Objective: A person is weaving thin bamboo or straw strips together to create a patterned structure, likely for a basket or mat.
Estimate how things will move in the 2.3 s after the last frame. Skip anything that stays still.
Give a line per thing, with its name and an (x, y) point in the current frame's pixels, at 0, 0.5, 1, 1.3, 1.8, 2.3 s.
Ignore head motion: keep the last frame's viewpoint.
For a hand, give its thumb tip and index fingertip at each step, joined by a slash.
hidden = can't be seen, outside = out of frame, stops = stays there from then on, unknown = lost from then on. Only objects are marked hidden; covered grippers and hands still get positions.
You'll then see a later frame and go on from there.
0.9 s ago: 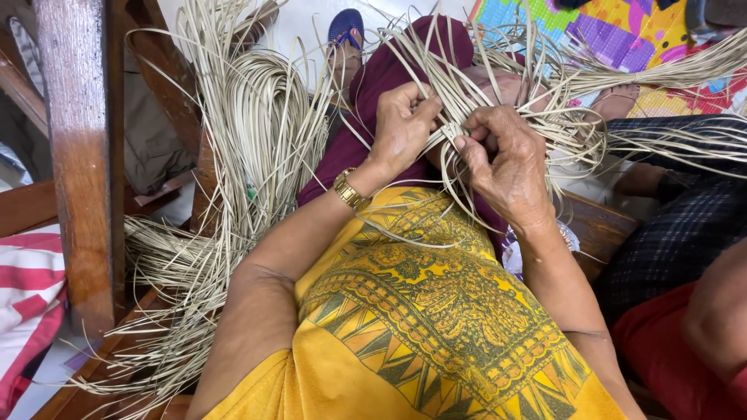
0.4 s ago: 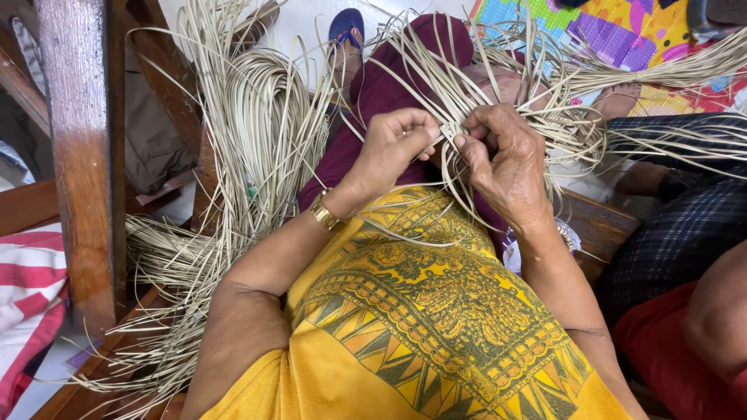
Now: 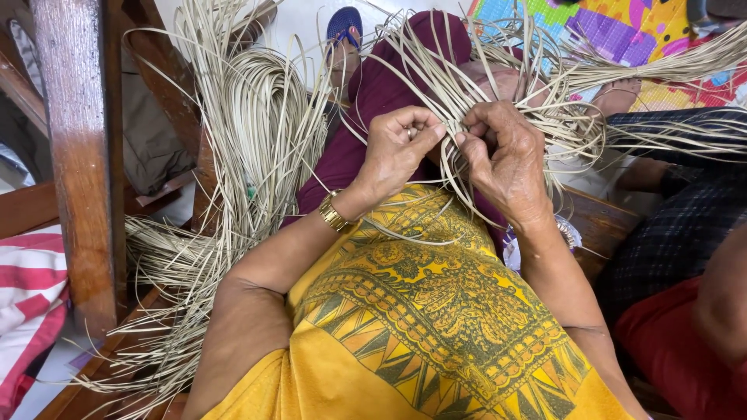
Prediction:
partly woven straw piece with loose strips: (469, 126) (481, 133) stops
left hand: (443, 127)/(441, 123) (459, 133)/(437, 115) (455, 137)/(436, 118) stops
right hand: (461, 129)/(467, 126) (473, 173)/(469, 170) (499, 144)/(508, 138) (514, 156)/(523, 144) (514, 144)/(514, 150) (519, 109)/(520, 117)

